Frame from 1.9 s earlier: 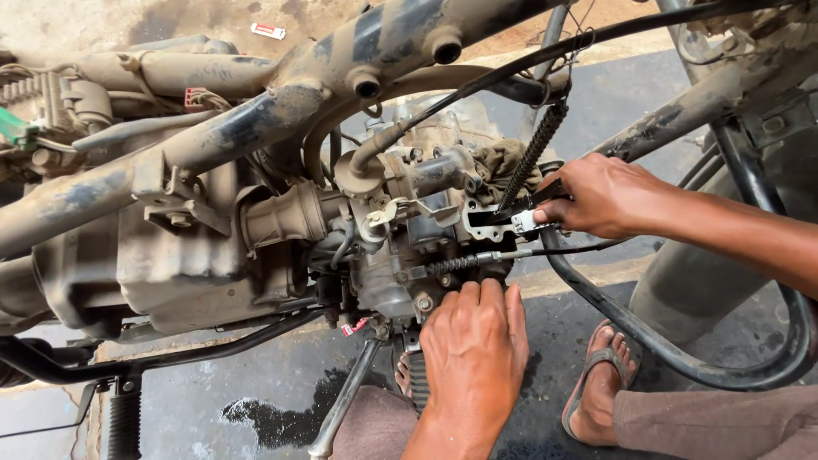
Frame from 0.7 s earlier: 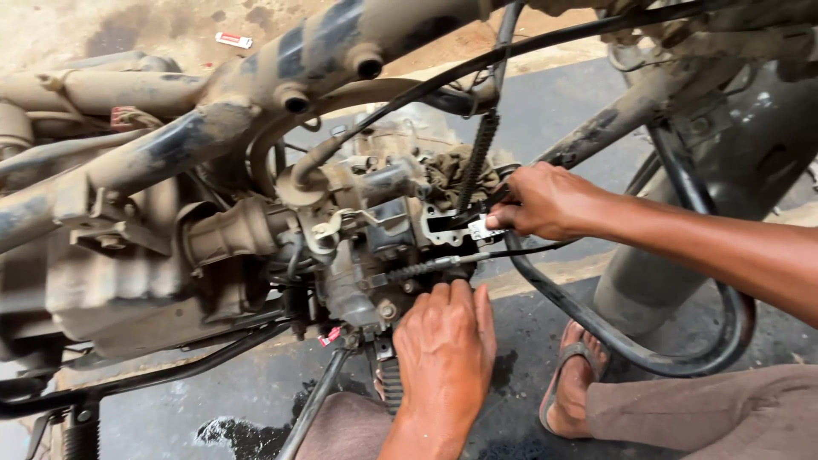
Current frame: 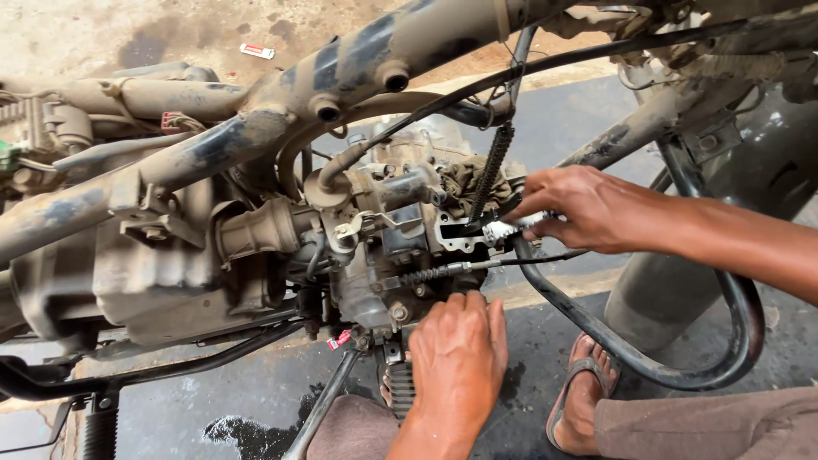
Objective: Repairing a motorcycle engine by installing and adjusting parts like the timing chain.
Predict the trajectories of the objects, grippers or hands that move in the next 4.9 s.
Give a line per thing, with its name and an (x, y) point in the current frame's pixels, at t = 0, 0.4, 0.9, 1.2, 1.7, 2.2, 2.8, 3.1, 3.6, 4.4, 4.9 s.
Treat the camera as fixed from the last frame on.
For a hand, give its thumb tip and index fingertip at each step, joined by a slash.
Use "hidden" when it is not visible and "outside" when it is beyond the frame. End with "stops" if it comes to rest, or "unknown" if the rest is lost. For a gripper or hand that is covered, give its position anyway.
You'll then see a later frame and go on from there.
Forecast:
flat metal scraper blade: (507, 229) (496, 240) (497, 239) (489, 242) (498, 236) (493, 237) (505, 241) (503, 241) (504, 242) (505, 246) (485, 245)
left hand: (498, 303)/(479, 323) (512, 314)/(491, 329) (529, 301)/(529, 299) (520, 296)/(494, 263) (531, 300)/(505, 254) (537, 302)/(507, 246) (536, 303)/(514, 253) (532, 300)/(514, 250) (535, 299)/(521, 252) (535, 302)/(530, 258) (524, 299)/(514, 254)
right hand: (529, 234)/(501, 212) (519, 250)/(490, 229) (523, 249)/(492, 226) (521, 249)/(491, 229) (528, 246)/(497, 222) (525, 244)/(489, 223) (535, 252)/(496, 227) (537, 249)/(497, 225) (542, 254)/(497, 223) (531, 261)/(496, 230) (514, 260)/(481, 234)

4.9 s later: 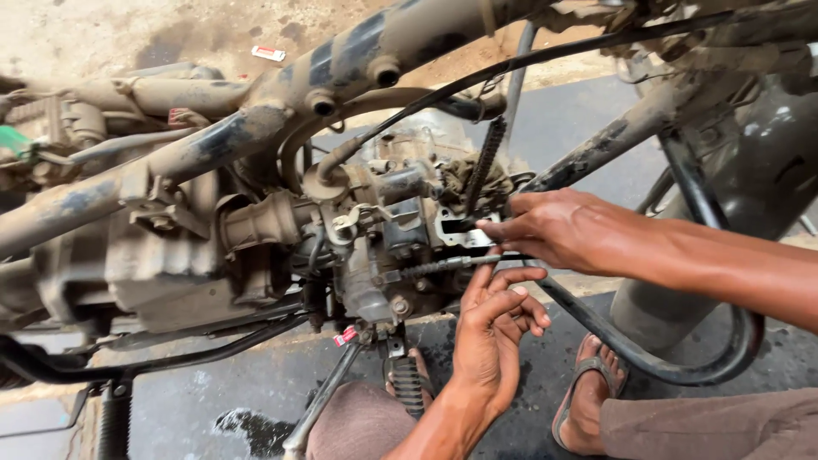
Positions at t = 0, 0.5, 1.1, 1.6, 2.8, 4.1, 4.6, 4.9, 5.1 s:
flat metal scraper blade: (482, 238) (480, 238) (462, 241) (466, 241) (462, 242) (453, 228) (442, 224) (440, 223) (435, 220)
left hand: (518, 290)/(511, 247) (515, 287)/(516, 258) (508, 286)/(510, 256) (510, 287)/(509, 249) (503, 286)/(506, 265) (512, 291)/(529, 287) (459, 308)/(466, 304) (456, 305)/(457, 298) (456, 301)/(457, 292)
right hand: (510, 252)/(478, 227) (529, 247)/(483, 225) (510, 257)/(465, 225) (528, 253)/(469, 225) (518, 252)/(460, 225) (479, 254)/(465, 226) (454, 255)/(456, 227) (452, 251)/(456, 224) (448, 249)/(448, 223)

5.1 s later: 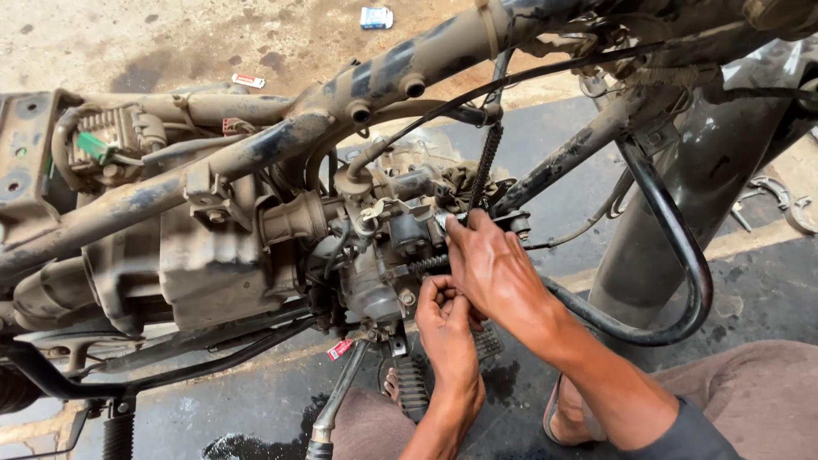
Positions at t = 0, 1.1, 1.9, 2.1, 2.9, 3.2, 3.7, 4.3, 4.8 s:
flat metal scraper blade: (444, 222) (439, 217) (490, 287) (557, 261) hidden hidden hidden (474, 147) (459, 159)
left hand: (464, 296)/(464, 287) (458, 287)/(453, 280) (436, 283)/(434, 281) (454, 264)/(438, 245) (504, 226)/(492, 190) (534, 233)/(490, 185) (541, 244)/(486, 191) (538, 232)/(481, 188) (537, 229)/(483, 187)
right hand: (457, 247)/(454, 225) (453, 236)/(452, 213) (514, 314)/(505, 278) (564, 275)/(545, 274) (474, 125)/(471, 129) (460, 152)/(452, 142) (492, 130)/(483, 109) (490, 107)/(488, 97) (460, 151)/(467, 140)

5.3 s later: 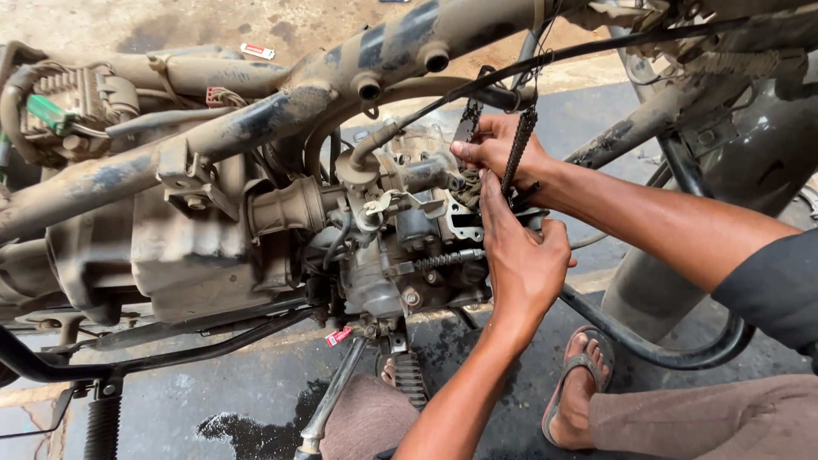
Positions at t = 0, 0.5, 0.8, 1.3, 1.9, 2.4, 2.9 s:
flat metal scraper blade: (468, 124) (464, 127) (451, 141) (444, 150) (450, 146) stops
left hand: (549, 215)/(485, 168) (550, 219)/(482, 172) (554, 221)/(485, 172) (560, 252)/(482, 197) stops
right hand: (452, 146)/(460, 149) (449, 151)/(460, 157) (439, 166)/(455, 167) (440, 190)/(457, 185) (438, 164)/(448, 165) (440, 186)/(449, 183) (439, 175)/(446, 176)

